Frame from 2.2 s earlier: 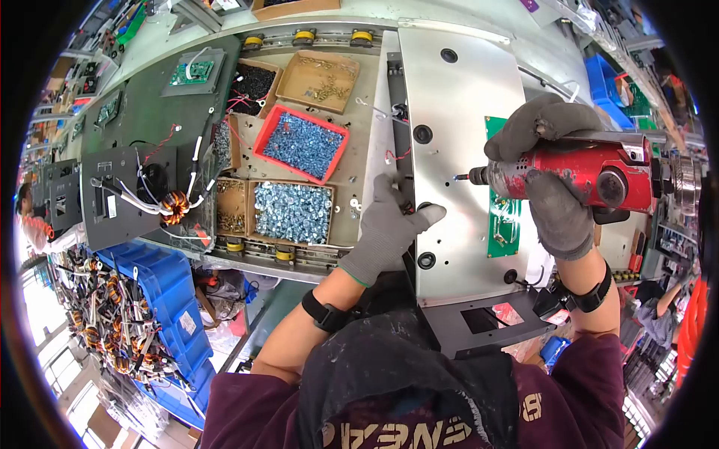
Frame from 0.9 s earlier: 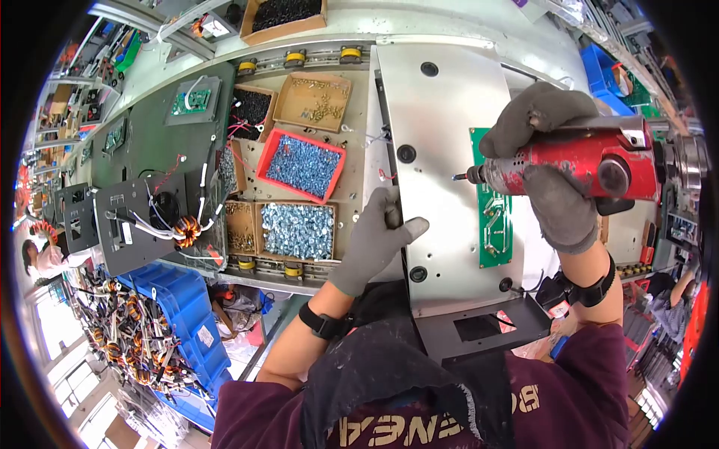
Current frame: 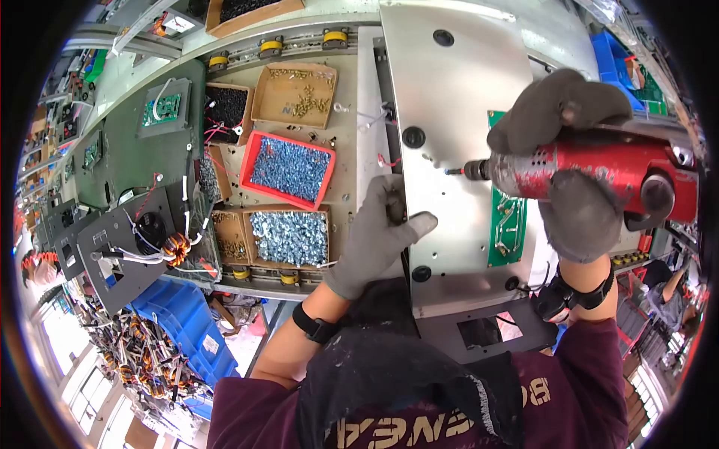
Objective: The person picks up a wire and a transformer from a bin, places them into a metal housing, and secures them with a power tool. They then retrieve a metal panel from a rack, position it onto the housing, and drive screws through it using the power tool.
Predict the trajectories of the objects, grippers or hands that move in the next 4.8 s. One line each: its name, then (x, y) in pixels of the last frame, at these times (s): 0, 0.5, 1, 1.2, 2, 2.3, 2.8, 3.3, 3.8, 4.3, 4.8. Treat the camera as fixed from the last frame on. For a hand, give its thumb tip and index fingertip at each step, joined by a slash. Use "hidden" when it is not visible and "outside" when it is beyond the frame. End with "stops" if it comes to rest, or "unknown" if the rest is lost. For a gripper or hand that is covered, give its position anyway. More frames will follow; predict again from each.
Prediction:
red pneumatic screwdriver: (595, 174) (647, 200) (656, 266) (652, 272) (656, 271) (651, 231) (586, 249) (573, 277) (569, 287) (550, 284) (601, 378)
silver metal housing with green circuit board: (466, 174) (472, 206) (472, 220) (469, 217) (468, 215) (470, 205) (468, 205) (468, 213) (478, 212) (476, 212) (479, 223)
left hand: (432, 218)/(408, 205) (439, 275)/(429, 249) (421, 285)/(424, 271) (419, 297)/(423, 275) (404, 218)/(410, 195) (415, 204)/(406, 201) (422, 215)/(403, 211) (431, 230)/(414, 210) (441, 232)/(422, 211) (427, 227)/(419, 201) (414, 244)/(423, 219)
right hand: (551, 183)/(561, 105) (655, 228)/(654, 165) (665, 278)/(676, 225) (670, 282)/(680, 232) (668, 282)/(670, 221) (658, 241)/(651, 179) (547, 276)/(564, 195) (528, 296)/(543, 210) (497, 293)/(517, 264) (489, 281)/(500, 273) (575, 388)/(618, 345)

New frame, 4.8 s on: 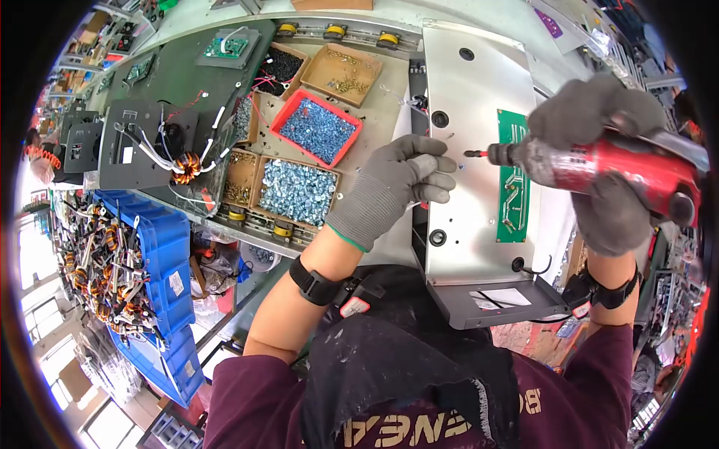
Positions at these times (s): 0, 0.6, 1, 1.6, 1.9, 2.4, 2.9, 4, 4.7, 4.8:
red pneumatic screwdriver: (607, 168) (648, 208) (637, 235) (628, 363) (619, 378) (568, 307) (527, 279) (523, 284) (551, 163) (539, 158)
small blue-silver screw: hidden hidden hidden (477, 208) (474, 219) (458, 252) (456, 246) stops
thin white wire: (380, 213) (380, 213) (380, 213) hidden hidden hidden hidden (402, 214) (365, 212) (349, 212)
left hand: (426, 157)/(435, 149) (326, 136)/(328, 137) (347, 125)/(351, 133) (481, 223)/(484, 234) (486, 248)/(479, 246) (431, 185)/(426, 200) (413, 192)/(409, 203) (402, 210)/(392, 210) (358, 232)/(366, 208) (352, 233)/(366, 199)
right hand: (590, 187)/(600, 127) (659, 244)/(667, 181) (647, 264)/(667, 196) (618, 409)/(671, 337) (606, 425)/(661, 356) (520, 319)/(553, 270) (478, 288)/(488, 260) (481, 290)/(492, 271) (515, 164)/(524, 116) (506, 157)/(512, 113)

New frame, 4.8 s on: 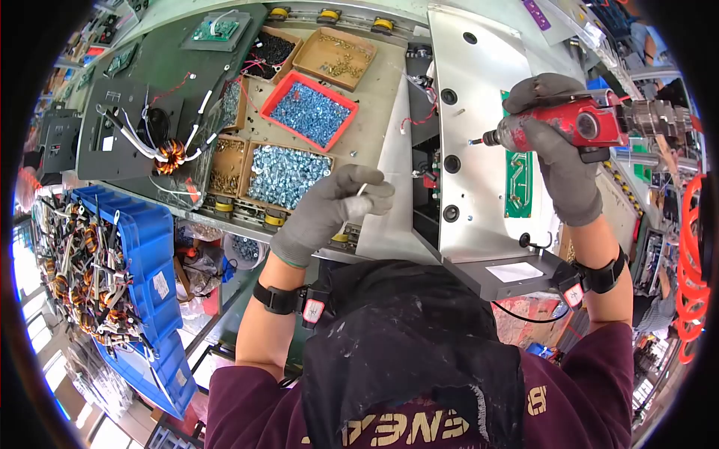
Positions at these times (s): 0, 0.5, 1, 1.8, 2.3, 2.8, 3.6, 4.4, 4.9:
red pneumatic screwdriver: (564, 126) (561, 125) (552, 154) (566, 127) (560, 122) (668, 261) hidden hidden hidden
silver metal housing with green circuit board: (485, 140) (485, 140) (485, 140) (484, 140) (485, 140) (492, 148) (466, 166) (487, 145) (495, 89)
thin white wire: (365, 186) (396, 170) (394, 150) hidden hidden hidden hidden hidden hidden
left hand: (369, 209)/(377, 175) (372, 176)/(387, 164) (384, 153)/(392, 143) (446, 170)/(448, 159) (448, 167)/(453, 160) (442, 167)/(448, 159) (352, 55)/(347, 48) (412, 46)/(408, 52) (433, 26)/(444, 34)
right hand: (534, 124)/(538, 85) (531, 126)/(533, 85) (511, 160)/(512, 124) (541, 119)/(538, 90) (519, 127)/(527, 91) (685, 290)/(691, 250) (524, 316)/(533, 317) (586, 272)/(594, 255) (572, 149)/(581, 130)

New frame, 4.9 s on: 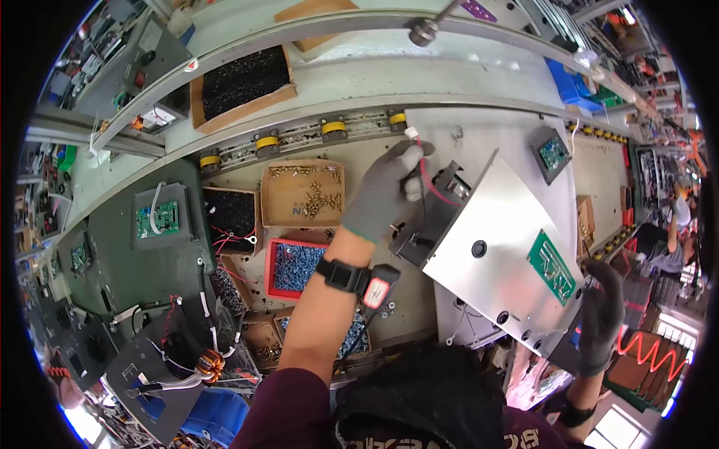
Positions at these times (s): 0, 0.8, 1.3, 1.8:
silver metal housing with green circuit board: (522, 269) (561, 254) (562, 252) (569, 249)
left hand: (417, 157)/(430, 157) (457, 235)/(464, 227) (466, 221)/(477, 221) (479, 221)/(492, 213)
right hand: (591, 294)/(599, 264) (520, 241)/(521, 230) (518, 238)/(521, 228) (520, 237)/(527, 226)

